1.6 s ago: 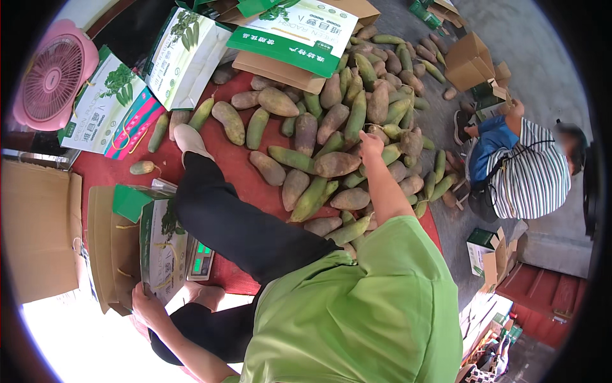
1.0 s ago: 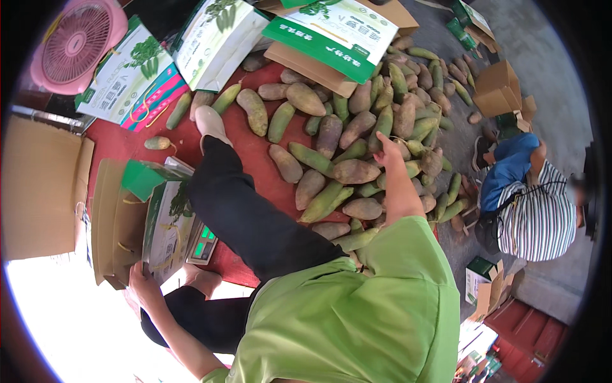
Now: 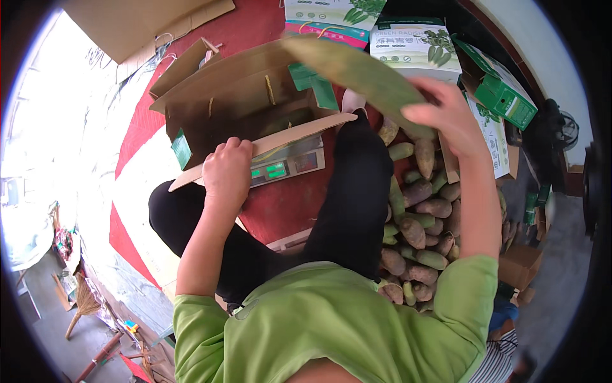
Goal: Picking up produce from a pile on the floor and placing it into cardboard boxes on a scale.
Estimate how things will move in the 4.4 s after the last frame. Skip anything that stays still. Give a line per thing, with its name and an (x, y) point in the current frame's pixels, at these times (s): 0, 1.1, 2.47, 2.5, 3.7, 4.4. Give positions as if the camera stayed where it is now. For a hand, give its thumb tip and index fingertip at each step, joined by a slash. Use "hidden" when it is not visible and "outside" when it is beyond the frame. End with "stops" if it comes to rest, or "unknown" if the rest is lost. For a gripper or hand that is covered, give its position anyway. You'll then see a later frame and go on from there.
green and white cardboard box with yellow handles: (251, 117) (265, 118) (271, 107) (274, 108) (248, 107) (241, 114)
left hand: (242, 157)/(244, 155) (226, 143)/(229, 135) (223, 148)/(227, 133) (234, 146)/(240, 131) (193, 174)/(203, 160) (180, 156)/(182, 147)
right hand: (410, 113)/(397, 87) (405, 206)/(404, 203) (429, 258)/(438, 242) (429, 258)/(442, 242) (217, 142)/(213, 122) (396, 233)/(398, 231)

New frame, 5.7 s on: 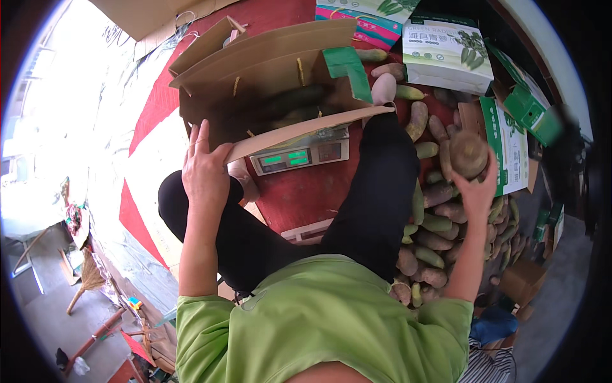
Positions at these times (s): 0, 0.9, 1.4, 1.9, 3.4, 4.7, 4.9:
thick yellow-green radish: (409, 230) (409, 230) (409, 230) (391, 228) (288, 38) hidden hidden
left hand: (222, 155)/(229, 146) (230, 156)/(235, 146) (214, 141)/(218, 132) (198, 138)/(200, 129) (222, 154)/(230, 144) (194, 132)/(192, 126) (194, 132)/(190, 125)
right hand: (457, 173)/(486, 146) (261, 94)/(249, 70) (443, 196)/(449, 189) (397, 232)/(398, 237) (294, 66)/(303, 18) (415, 259)/(421, 259) (428, 272)/(423, 285)

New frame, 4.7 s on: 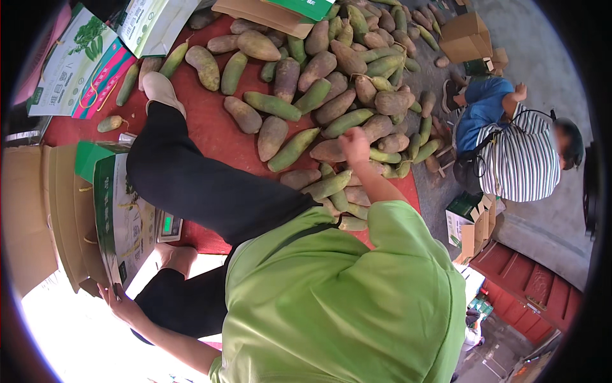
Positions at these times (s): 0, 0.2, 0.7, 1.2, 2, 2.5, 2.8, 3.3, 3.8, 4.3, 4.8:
green and white cardboard box with yellow handles: (107, 215) (106, 216) (102, 211) (100, 224) (96, 222) (94, 207) (97, 216) (100, 217) (105, 210) (98, 209) (93, 219)
oval brown radish: (330, 150) (330, 150) (330, 150) (249, 66) (78, 260) (89, 194) stops
left hand: (115, 286)/(111, 284) (115, 286)/(110, 285) (124, 286)/(118, 280) (125, 284)/(122, 275) (127, 285)/(124, 276) (125, 285)/(120, 273) (121, 285)/(116, 278) (117, 282)/(108, 274) (111, 269)/(104, 264) (116, 273)/(112, 265) (122, 273)/(113, 261)
right hand: (342, 137)/(348, 130) (369, 130)/(381, 142) (370, 128)/(367, 133) (267, 80)/(266, 65) (77, 253)/(86, 249) (74, 240)/(75, 238) (83, 242)/(79, 236) (278, 132)/(276, 131) (294, 137)/(294, 134) (280, 114)/(285, 97) (287, 111)/(289, 89)

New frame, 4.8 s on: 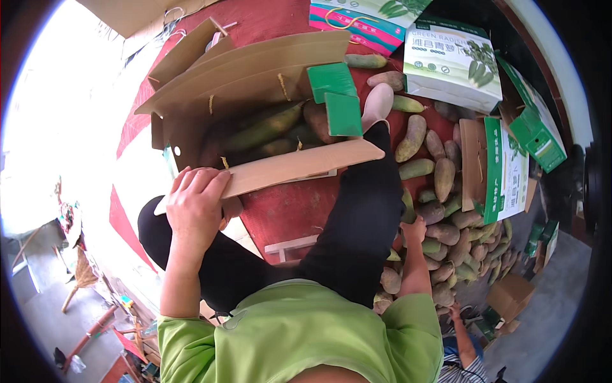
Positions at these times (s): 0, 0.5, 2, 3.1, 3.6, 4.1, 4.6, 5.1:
tapered green radish: (407, 206) (451, 105) hidden (255, 123) (255, 123) (255, 123) hidden hidden
pointed green radish: (426, 244) (426, 244) (426, 244) (416, 242) (418, 245) (406, 252) stops
left hand: (215, 190)/(224, 173) (227, 193)/(231, 178) (193, 168)/(193, 157) (199, 171)/(197, 163) (211, 184)/(205, 171) (199, 185)/(196, 171) (169, 175)/(171, 164) (155, 172)/(155, 159)
right hand: (401, 225)/(418, 216) (449, 158)/(472, 124) (375, 265)/(377, 263) (424, 244)/(434, 244) (423, 252)/(436, 247) (423, 254)/(432, 251) (369, 257)/(370, 255) (373, 253)/(373, 258)

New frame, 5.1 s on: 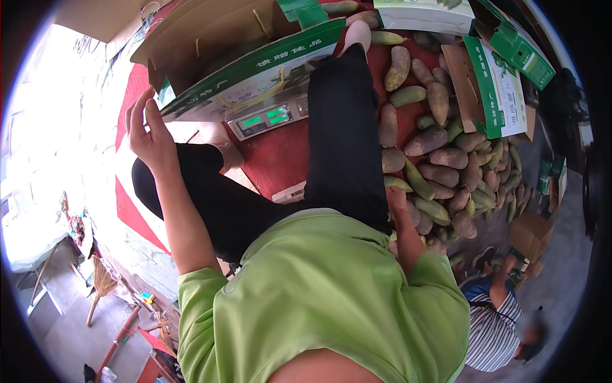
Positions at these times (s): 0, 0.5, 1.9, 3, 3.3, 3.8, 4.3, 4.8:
green and white cardboard box with yellow handles: (244, 65) (244, 65) (244, 65) (244, 65) (244, 65) (244, 65) (244, 65) (243, 48)
left hand: (150, 100)/(150, 89) (147, 102)/(139, 91) (117, 99)/(129, 89) (127, 93)/(137, 84) (128, 97)/(138, 87) (143, 85)/(150, 75) (142, 94)/(151, 83) (186, 90)/(188, 77)

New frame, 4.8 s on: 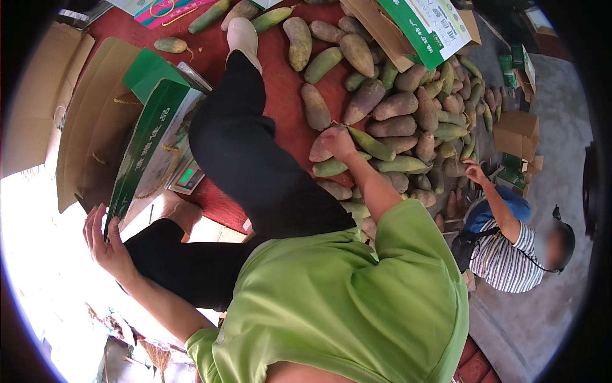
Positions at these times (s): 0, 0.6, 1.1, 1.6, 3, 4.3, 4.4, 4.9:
green and white cardboard box with yellow handles: (129, 139) (127, 148) (123, 148) (124, 152) (131, 148) (102, 259) (119, 282) (206, 322)
pointed green radish: (372, 145) (365, 141) (365, 119) (103, 105) (119, 173) stops
left hand: (109, 217)/(103, 206) (129, 217)/(114, 213) (139, 224)/(116, 216) (134, 229)/(115, 219) (131, 213)/(122, 205) (134, 329)/(134, 329) (150, 340)/(149, 340) (221, 352)/(221, 352)
right hand: (325, 139)/(326, 138) (380, 158)/(384, 140) (385, 129)/(388, 126) (146, 66)/(144, 45) (206, 10)/outside (49, 252)/(45, 246) (70, 275)/(65, 269) (175, 315)/(173, 308)

